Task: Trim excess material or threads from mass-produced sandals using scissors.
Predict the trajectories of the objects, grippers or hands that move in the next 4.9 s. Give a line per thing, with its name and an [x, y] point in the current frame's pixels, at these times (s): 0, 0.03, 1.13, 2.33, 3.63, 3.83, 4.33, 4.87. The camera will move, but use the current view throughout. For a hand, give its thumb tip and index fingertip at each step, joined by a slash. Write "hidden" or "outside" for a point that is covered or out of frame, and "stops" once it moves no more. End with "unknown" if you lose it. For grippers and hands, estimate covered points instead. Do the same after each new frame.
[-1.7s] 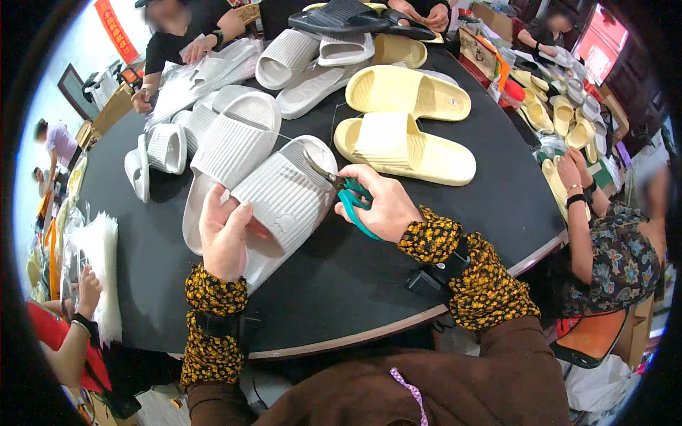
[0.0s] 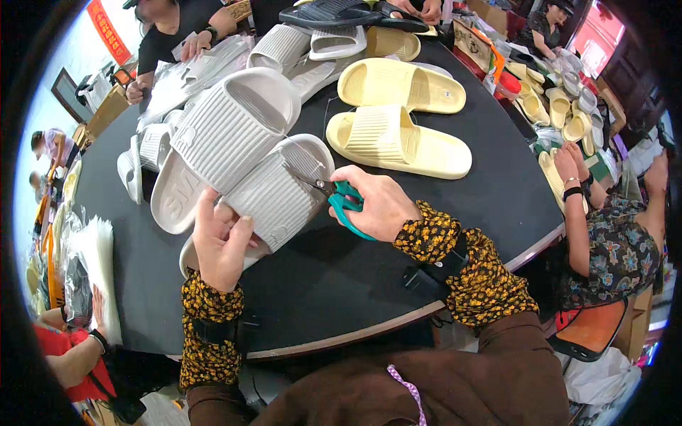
teal-handled scissors: [334, 194] [333, 194] [340, 178] [346, 174] [357, 168] [359, 170] [365, 177] [356, 184]
light grey ribbed slide sandal: [266, 202] [266, 202] [270, 217] [273, 216] [265, 200] [261, 201] [267, 224] [267, 224]
light grey ribbed slide sandal: [224, 144] [223, 144] [247, 139] [252, 136] [224, 132] [210, 134] [249, 162] [249, 162]
left hand: [245, 218]/[218, 179] [245, 218]/[218, 179] [255, 230]/[239, 183] [255, 228]/[248, 187] [227, 213]/[209, 174] [227, 217]/[205, 178] [228, 199]/[224, 184] [239, 209]/[233, 209]
right hand: [335, 208]/[337, 180] [334, 209]/[336, 180] [335, 199]/[341, 161] [337, 195]/[347, 155] [343, 184]/[353, 151] [345, 184]/[355, 150] [349, 189]/[356, 156] [346, 194]/[349, 161]

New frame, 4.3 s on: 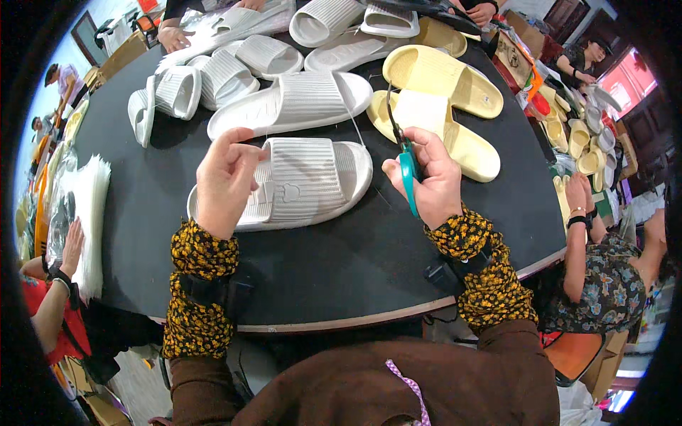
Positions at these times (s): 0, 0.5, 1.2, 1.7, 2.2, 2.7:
teal-handled scissors: [405, 157] [393, 162] [394, 163] [394, 162] stops
left hand: [251, 151]/[249, 134] [257, 166]/[250, 165] [267, 162]/[279, 148] [267, 152]/[279, 152] [266, 156]/[271, 158] [261, 156]/[264, 158]
right hand: [386, 166]/[400, 134] [381, 170]/[391, 137] [380, 172]/[391, 140] stops

